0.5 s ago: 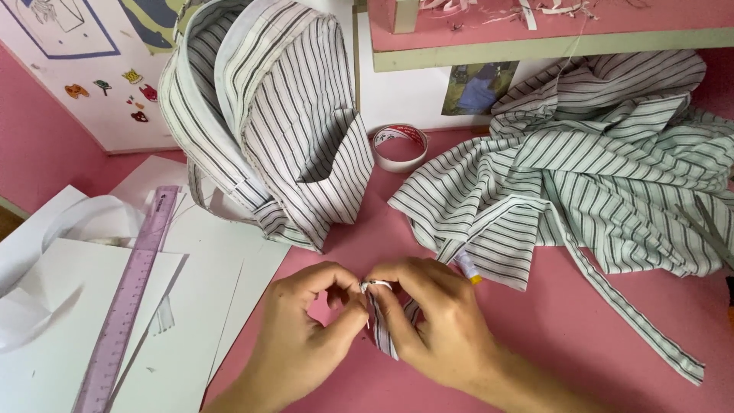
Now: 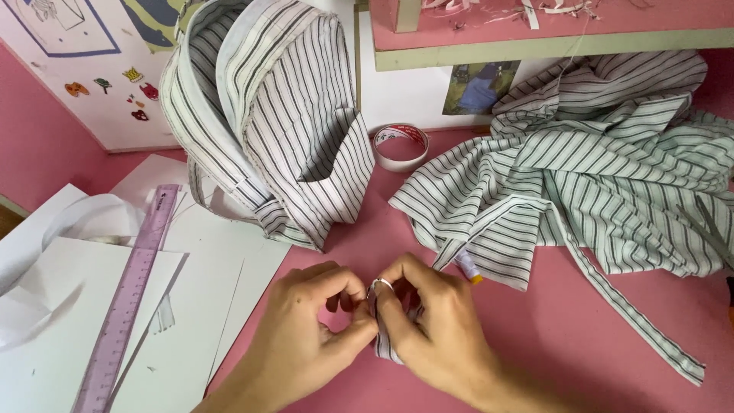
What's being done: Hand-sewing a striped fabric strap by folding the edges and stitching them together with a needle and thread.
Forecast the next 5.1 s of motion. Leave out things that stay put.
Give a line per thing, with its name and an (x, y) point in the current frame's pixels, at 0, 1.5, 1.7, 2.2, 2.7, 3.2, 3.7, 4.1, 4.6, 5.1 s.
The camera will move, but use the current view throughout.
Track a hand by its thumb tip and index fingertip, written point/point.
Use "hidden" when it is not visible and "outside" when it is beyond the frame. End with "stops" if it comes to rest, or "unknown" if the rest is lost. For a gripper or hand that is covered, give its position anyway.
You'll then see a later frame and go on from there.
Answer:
striped fabric strap: (383, 336) (381, 325) (378, 330) (372, 333) (373, 324) (368, 322) (366, 322) (359, 324) (363, 323) (365, 320)
left hand: (367, 311)/(356, 318) (367, 298)/(376, 289) (366, 291)/(378, 286) (355, 311)/(336, 336) (351, 292)/(361, 277) (363, 279)/(370, 263) (355, 279)/(363, 265) (362, 275)/(367, 264) (357, 274)/(364, 260) (355, 280)/(364, 270)
right hand: (389, 292)/(382, 299) (387, 269)/(379, 274) (384, 271)/(376, 271) (378, 282)/(373, 280) (388, 267)/(381, 265) (384, 267)/(373, 274) (385, 266)/(377, 275) (373, 281)/(370, 286) (375, 272)/(369, 286) (383, 270)/(378, 276)

